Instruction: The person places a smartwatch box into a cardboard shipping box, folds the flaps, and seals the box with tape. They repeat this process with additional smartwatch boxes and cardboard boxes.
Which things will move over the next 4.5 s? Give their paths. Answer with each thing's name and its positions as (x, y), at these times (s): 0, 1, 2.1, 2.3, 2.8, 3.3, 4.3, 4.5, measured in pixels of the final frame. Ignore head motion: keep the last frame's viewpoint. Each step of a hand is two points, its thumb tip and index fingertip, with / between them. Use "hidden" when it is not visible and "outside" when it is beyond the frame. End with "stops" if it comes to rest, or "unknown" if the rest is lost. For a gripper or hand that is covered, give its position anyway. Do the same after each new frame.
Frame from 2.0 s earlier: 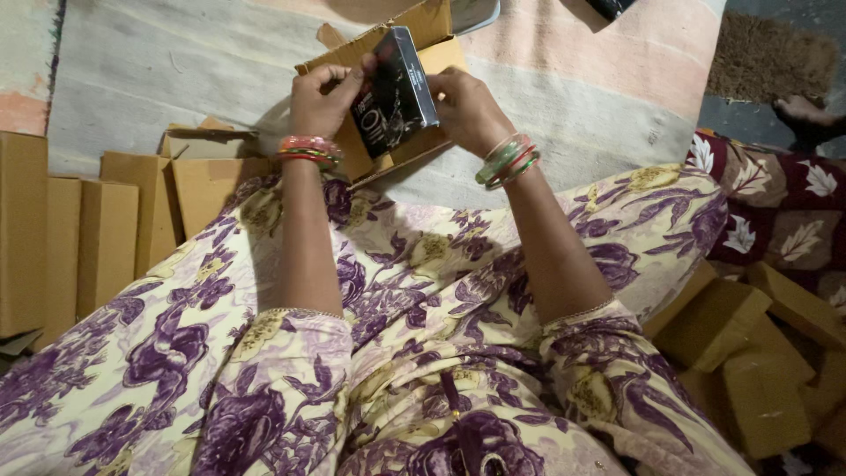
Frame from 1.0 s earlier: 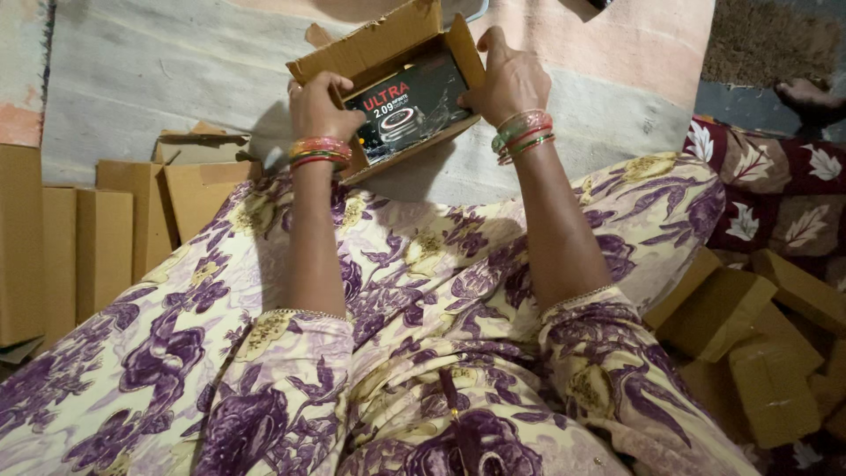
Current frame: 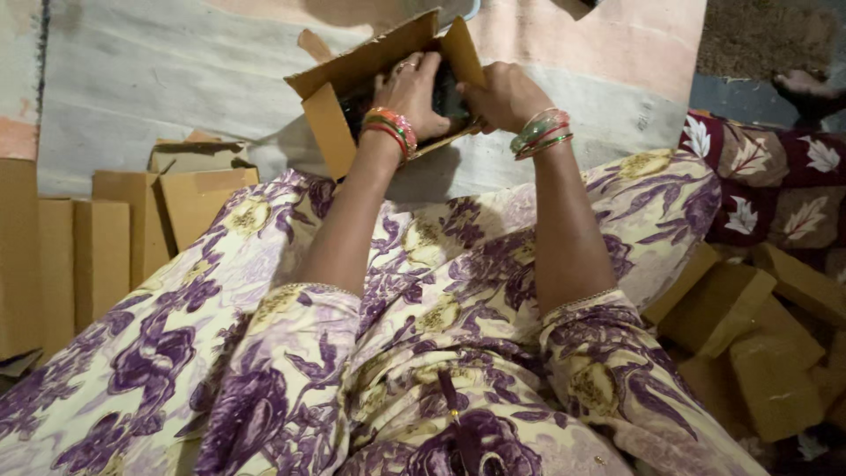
black smartwatch box: (403, 99) (380, 113) (372, 113) (371, 110) hidden hidden hidden hidden
brown cardboard box with top flaps: (387, 95) (376, 106) (372, 106) (376, 114) (378, 113) (377, 111) (381, 81) (380, 80)
left hand: (447, 121)/(438, 44) (423, 96)/(425, 100) (324, 96)/(283, 82) (344, 129)/(308, 113) (337, 128)/(327, 126) (343, 158)/(298, 107) (311, 87)/(299, 108) (313, 84)/(306, 104)
right hand: (463, 82)/(478, 98) (453, 99)/(455, 98) (435, 116)/(439, 99) (427, 108)/(437, 96) (419, 109)/(446, 64) (419, 106)/(429, 46) (423, 90)/(459, 17) (419, 89)/(453, 14)

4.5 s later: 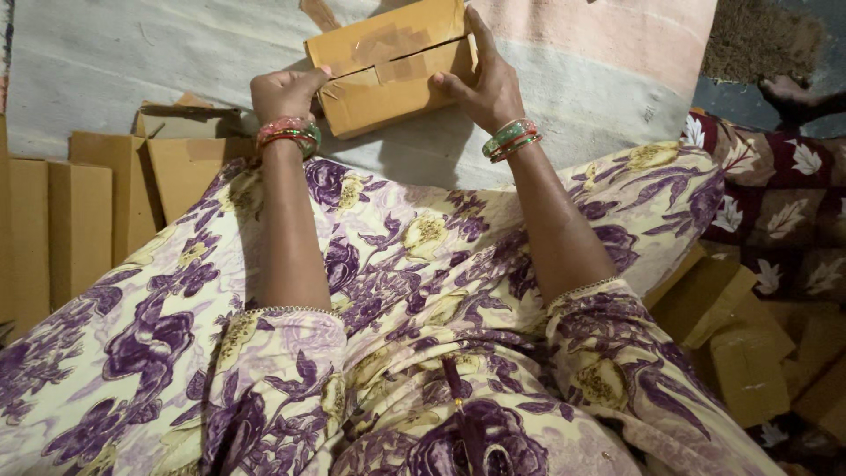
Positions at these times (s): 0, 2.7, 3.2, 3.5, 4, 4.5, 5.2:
strip of clear tape: hidden hidden hidden hidden (513, 18) (396, 71) (397, 76)
left hand: (323, 66)/(315, 87) (382, 76)/(362, 46) (380, 76)/(360, 44) (381, 76)/(362, 49) (378, 75)/(359, 49) (370, 86)/(365, 52) (368, 74)/(361, 55)

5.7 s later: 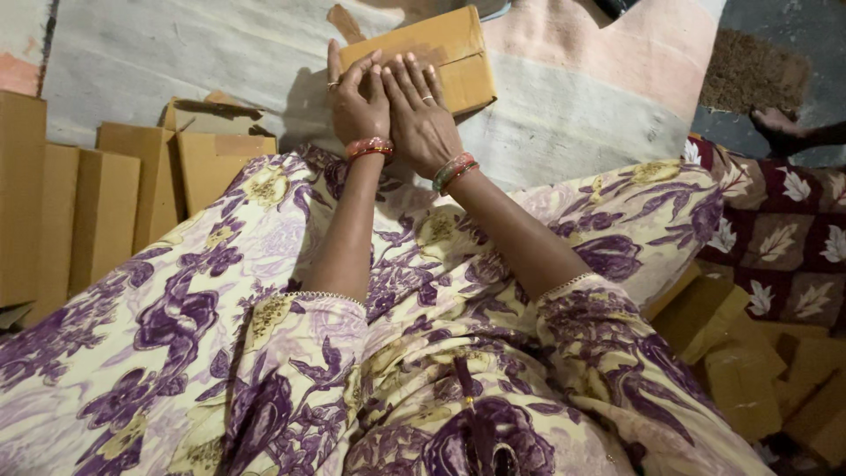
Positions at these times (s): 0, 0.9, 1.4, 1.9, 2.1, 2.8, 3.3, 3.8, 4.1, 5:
brown cardboard box with top flaps: (415, 70) (409, 74) (412, 77) (416, 82) (410, 82) (418, 80) (416, 83) (416, 96) stops
left hand: (378, 70)/(376, 59) (359, 73)/(325, 66) (358, 71)/(339, 70) (372, 95)/(356, 87) (365, 95)/(345, 79) (341, 86)/(332, 73) (371, 87)/(350, 103) (368, 82)/(359, 84) (361, 60)/(358, 95) (354, 63)/(353, 101)
right hand: (395, 113)/(395, 67) (385, 112)/(390, 65) (414, 84)/(441, 32) (479, 57)/(488, 49) (475, 69)/(471, 63) (498, 76)/(487, 49) (447, 73)/(488, 51) (457, 70)/(480, 51) (454, 58)/(476, 55) (449, 59)/(478, 60)

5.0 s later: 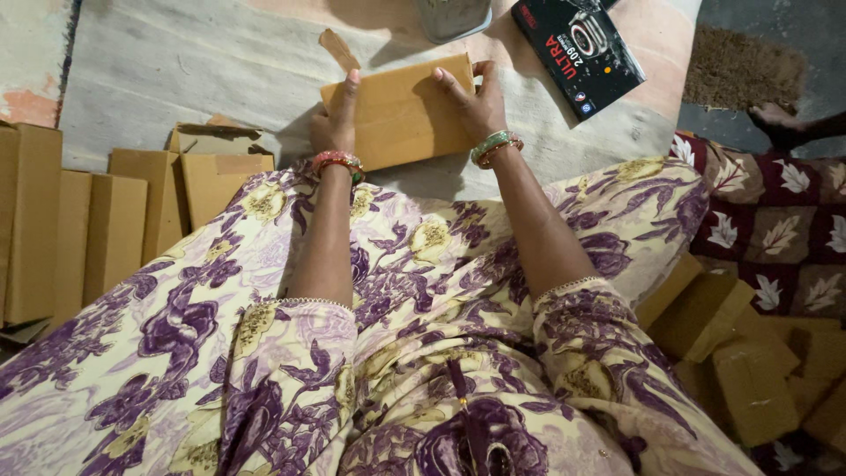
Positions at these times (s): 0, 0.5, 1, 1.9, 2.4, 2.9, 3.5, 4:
brown cardboard box with top flaps: (402, 111) (756, 60) (821, 331) (758, 333) stops
black smartwatch box: (578, 53) (578, 53) (578, 53) (543, 53) (404, 115) (412, 108) (423, 107) (449, 95)
left hand: (348, 80)/(349, 116) (354, 101)/(355, 122) (359, 113)/(357, 124) (362, 114)/(358, 124) (415, 112)/(418, 104) (417, 115)/(420, 107) (406, 119)/(413, 104) (379, 89)/(378, 80)
right hand: (440, 73)/(468, 73) (701, 52)/(710, 65) (766, 159)/(779, 166) (552, 102)/(605, 13) (443, 132)/(457, 92) (438, 132)/(454, 92) (458, 111)/(465, 81) (503, 71)/(484, 79)

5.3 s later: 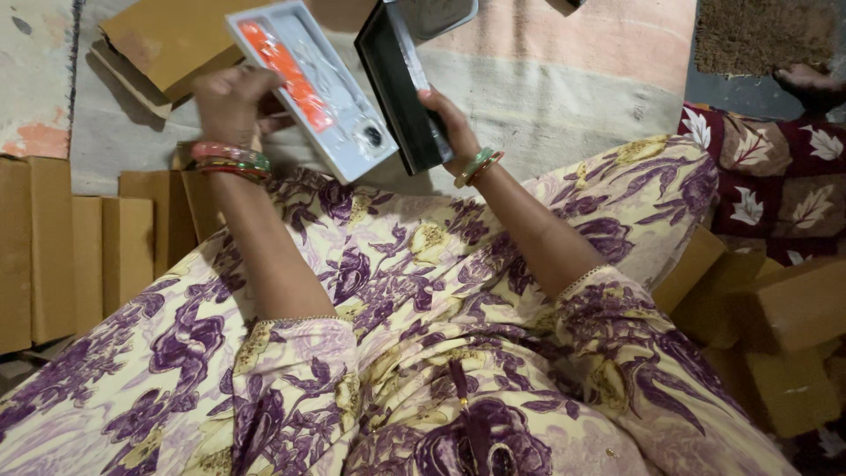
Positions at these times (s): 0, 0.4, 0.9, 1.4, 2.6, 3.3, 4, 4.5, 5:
black smartwatch box: (383, 87) (378, 98) (378, 88) (360, 68) (462, 26) outside (409, 26) (380, 34) (361, 39)
brown cardboard box with end flap: (178, 42) (178, 42) (178, 42) (178, 42) hidden (305, 105) (286, 120) (296, 113) (296, 104)
left hand: (274, 73)/(277, 74) (351, 88)/(356, 89) (345, 69)/(355, 67) (333, 68)/(345, 66) unknown
right hand: (424, 92)/(405, 89) (387, 124)/(395, 68) (398, 149)/(395, 68) (420, 83)/(460, 56) (532, 42)/outside (515, 10)/outside outside unknown

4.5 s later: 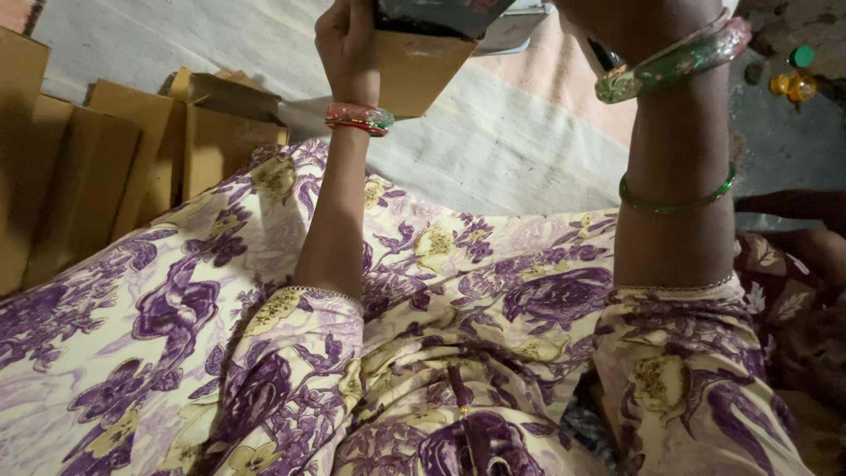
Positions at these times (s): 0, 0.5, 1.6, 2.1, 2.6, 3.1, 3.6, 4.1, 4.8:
black smartwatch box: (462, 16) (428, 15) (417, 26) (465, 42) (501, 33) (482, 29) (470, 29) hidden hidden
brown cardboard box with end flap: (416, 69) (410, 64) (422, 59) (467, 71) (513, 65) (497, 64) (490, 57) stops
left hand: outside/(379, 19) outside/(357, 34) (370, 13)/outside (425, 23)/(429, 17) outside/(442, 28) (441, 9)/(451, 0) (419, 21)/outside (443, 41)/(441, 12) (451, 40)/(450, 18)

